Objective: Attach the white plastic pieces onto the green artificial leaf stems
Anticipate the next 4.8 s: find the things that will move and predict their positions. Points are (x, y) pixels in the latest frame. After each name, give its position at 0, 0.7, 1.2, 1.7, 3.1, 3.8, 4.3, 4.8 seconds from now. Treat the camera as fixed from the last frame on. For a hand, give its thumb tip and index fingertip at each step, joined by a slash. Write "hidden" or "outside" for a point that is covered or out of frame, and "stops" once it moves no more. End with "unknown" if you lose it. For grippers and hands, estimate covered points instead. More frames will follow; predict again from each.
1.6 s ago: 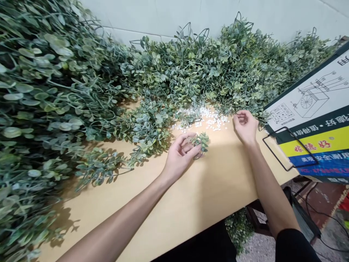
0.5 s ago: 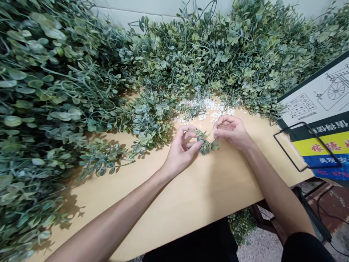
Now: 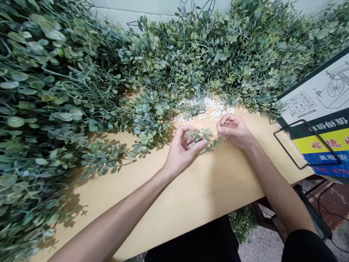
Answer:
green artificial leaf sprig: (203, 140) (202, 146) (201, 146) (200, 148) (198, 150) (199, 150) (199, 147) (201, 145)
small white plastic piece: (219, 130) (212, 130) (211, 132) (208, 135) (204, 141) (202, 139) hidden hidden
left hand: (207, 143)/(195, 133) (207, 142)/(203, 140) (205, 140)/(202, 136) (206, 141)/(205, 143) (205, 139)/(201, 146) (203, 139)/(201, 147) (195, 133)/(196, 141) (210, 147)/(201, 140)
right hand: (220, 131)/(222, 126) (214, 134)/(214, 128) (213, 136)/(215, 130) (212, 138)/(214, 132) (206, 146)/(211, 138) (205, 147)/(210, 140) (224, 118)/(228, 115) (233, 121)/(231, 117)

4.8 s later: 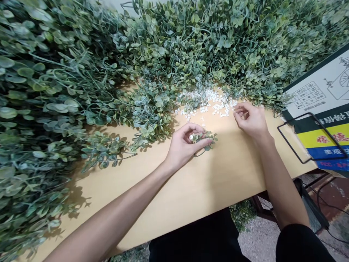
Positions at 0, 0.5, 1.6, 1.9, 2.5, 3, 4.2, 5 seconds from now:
small white plastic piece: hidden (213, 126) (215, 136) (213, 133) (213, 129) (211, 134) (210, 135) (209, 137)
left hand: (213, 141)/(203, 134) (204, 131)/(205, 139) (207, 138)/(201, 135) (212, 141)/(204, 132) (206, 131)/(206, 134) (207, 134)/(205, 139) stops
right hand: (236, 115)/(233, 110) (215, 128)/(216, 122) (217, 140)/(220, 129) (216, 138)/(219, 129) (215, 136)/(219, 126) (215, 142)/(216, 129) (212, 141)/(217, 131) (213, 144)/(217, 135)

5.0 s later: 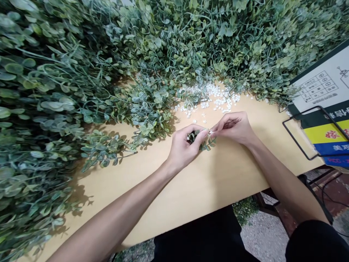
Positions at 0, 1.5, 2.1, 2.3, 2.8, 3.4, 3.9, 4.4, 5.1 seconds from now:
green artificial leaf sprig: (199, 140) (199, 140) (199, 134) (202, 136) (200, 131) (197, 132) (194, 131) stops
small white plastic piece: hidden hidden hidden hidden hidden (237, 102) (212, 123) (210, 125) (212, 128)
left hand: (211, 131)/(208, 136) (210, 132)/(208, 137) (212, 132)/(207, 129) (218, 146)/(203, 136) (213, 134)/(200, 129) (214, 136)/(205, 130) (210, 127)/(207, 133) (209, 126)/(205, 131) (211, 128)/(208, 136)
right hand: (215, 140)/(219, 131) (214, 142)/(220, 132) (216, 127)/(222, 118) (265, 83)/(260, 90) (255, 99)/(252, 93) (238, 100)/(244, 93) (215, 122)/(214, 115) (213, 131)/(216, 118) (214, 134)/(219, 120)

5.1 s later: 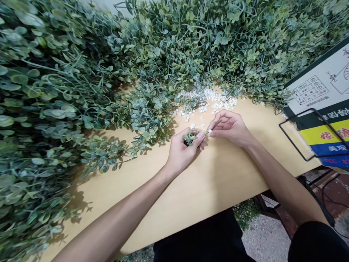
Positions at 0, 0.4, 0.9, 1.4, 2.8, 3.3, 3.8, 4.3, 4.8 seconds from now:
green artificial leaf sprig: hidden hidden hidden hidden hidden hidden hidden (192, 115) (207, 131)
left hand: (209, 132)/(206, 140) (209, 133)/(206, 141) (210, 133)/(204, 143) (210, 133)/(204, 140) (210, 135)/(205, 127) (210, 135)/(205, 127) (206, 133)/(204, 127) (198, 127)/(194, 123) (205, 137)/(196, 125)
right hand: (212, 138)/(216, 124) (212, 139)/(215, 124) (209, 139)/(214, 130) (209, 140)/(214, 132) unknown

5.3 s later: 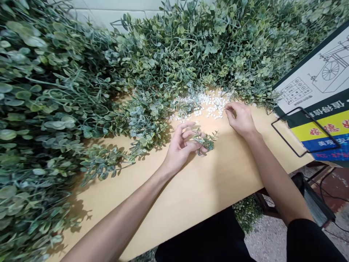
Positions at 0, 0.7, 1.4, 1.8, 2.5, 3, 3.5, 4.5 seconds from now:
green artificial leaf sprig: (204, 141) (204, 142) (199, 152) (198, 153) (198, 151) (199, 145) (201, 138) (196, 138)
small white plastic piece: hidden (209, 127) (207, 136) (206, 137) (203, 138) (199, 130) (194, 131) (185, 133)
left hand: (201, 144)/(195, 128) (204, 139)/(200, 134) (204, 138)/(203, 142) (204, 139)/(204, 143) (205, 139)/(203, 143) (200, 135)/(199, 138) (209, 146)/(198, 141) (206, 141)/(196, 136)
right hand: (228, 111)/(224, 110) (212, 130)/(216, 119) (209, 144)/(211, 130) (210, 146)/(210, 131) (206, 146)/(210, 131) (206, 135)/(211, 122) (225, 111)/(220, 108) (228, 110)/(222, 109)

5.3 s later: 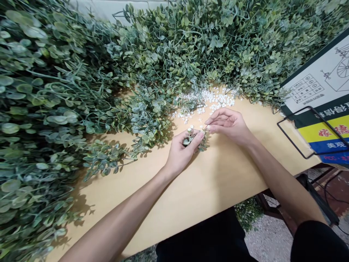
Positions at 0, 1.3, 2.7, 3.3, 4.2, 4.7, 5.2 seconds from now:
small white plastic piece: (189, 130) (187, 132) (189, 133) (186, 132) (185, 132) (182, 131) (182, 131)
small white plastic piece: (207, 127) (206, 131) (205, 133) (203, 133) (203, 132) (199, 130) (198, 130)
left hand: (206, 135)/(204, 141) (204, 134)/(204, 139) (205, 135)/(203, 141) (202, 133)/(200, 139) (204, 134)/(200, 139) (197, 130)/(197, 139) (197, 130)/(195, 140)
right hand: (210, 130)/(213, 120) (208, 131)/(211, 127) (207, 138)/(211, 130) (206, 137)/(212, 132) (205, 136)/(212, 133) (203, 136)/(210, 133) (201, 137)/(212, 134)

